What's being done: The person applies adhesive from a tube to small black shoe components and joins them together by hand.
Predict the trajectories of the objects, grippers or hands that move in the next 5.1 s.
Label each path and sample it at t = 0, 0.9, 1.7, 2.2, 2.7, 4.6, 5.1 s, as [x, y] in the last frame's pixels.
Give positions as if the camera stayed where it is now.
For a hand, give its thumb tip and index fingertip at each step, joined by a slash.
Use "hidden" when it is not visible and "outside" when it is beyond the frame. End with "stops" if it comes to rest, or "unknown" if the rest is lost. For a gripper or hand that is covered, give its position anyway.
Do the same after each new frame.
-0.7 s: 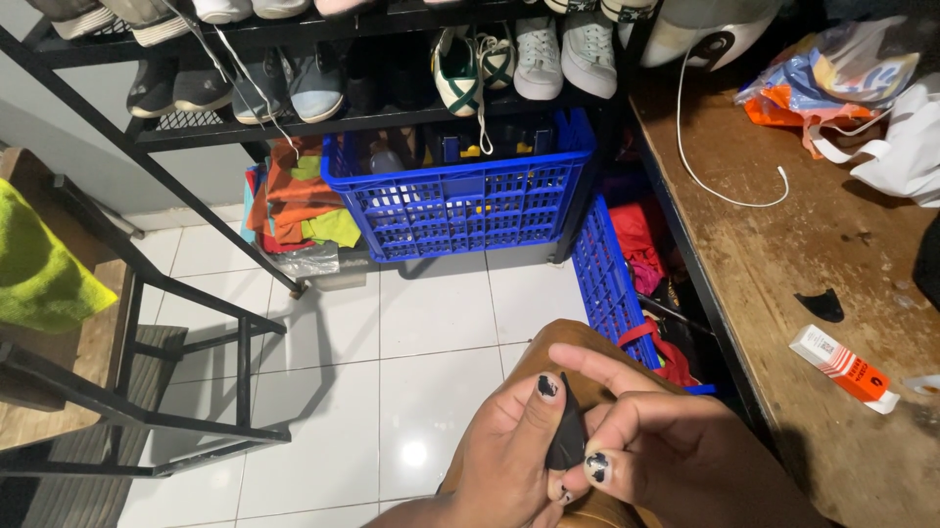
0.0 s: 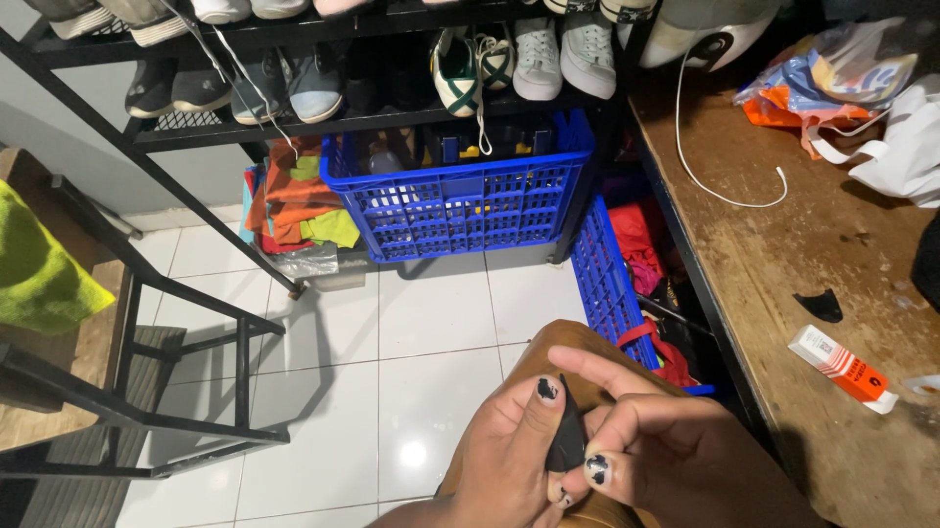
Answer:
small black shoe component: [567, 431] [561, 422] [565, 428] [566, 427] [589, 448] [638, 505] [645, 522]
left hand: [548, 380]/[571, 433] [548, 374]/[574, 445] [548, 368]/[574, 426] [549, 368]/[572, 429] [603, 397]/[613, 462] [631, 514]/[657, 488] [630, 512]/[644, 503]
right hand: [586, 472]/[598, 483] [601, 447]/[588, 469] [608, 457]/[595, 469] [632, 463]/[603, 452] [629, 433]/[606, 429] unknown

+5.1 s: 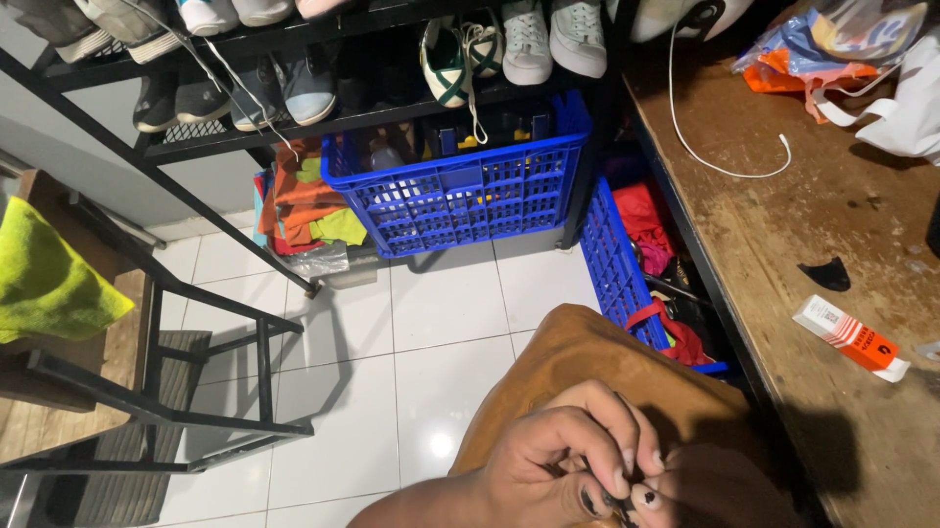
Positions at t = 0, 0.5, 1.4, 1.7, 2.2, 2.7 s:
small black shoe component: [615, 503] [614, 500] [696, 382] [730, 363] [776, 311] [782, 320]
left hand: [600, 494]/[617, 484] [602, 481]/[612, 478] [710, 397]/[701, 388] [738, 375]/[733, 366] [779, 326]/[775, 299] [780, 327]/[790, 302]

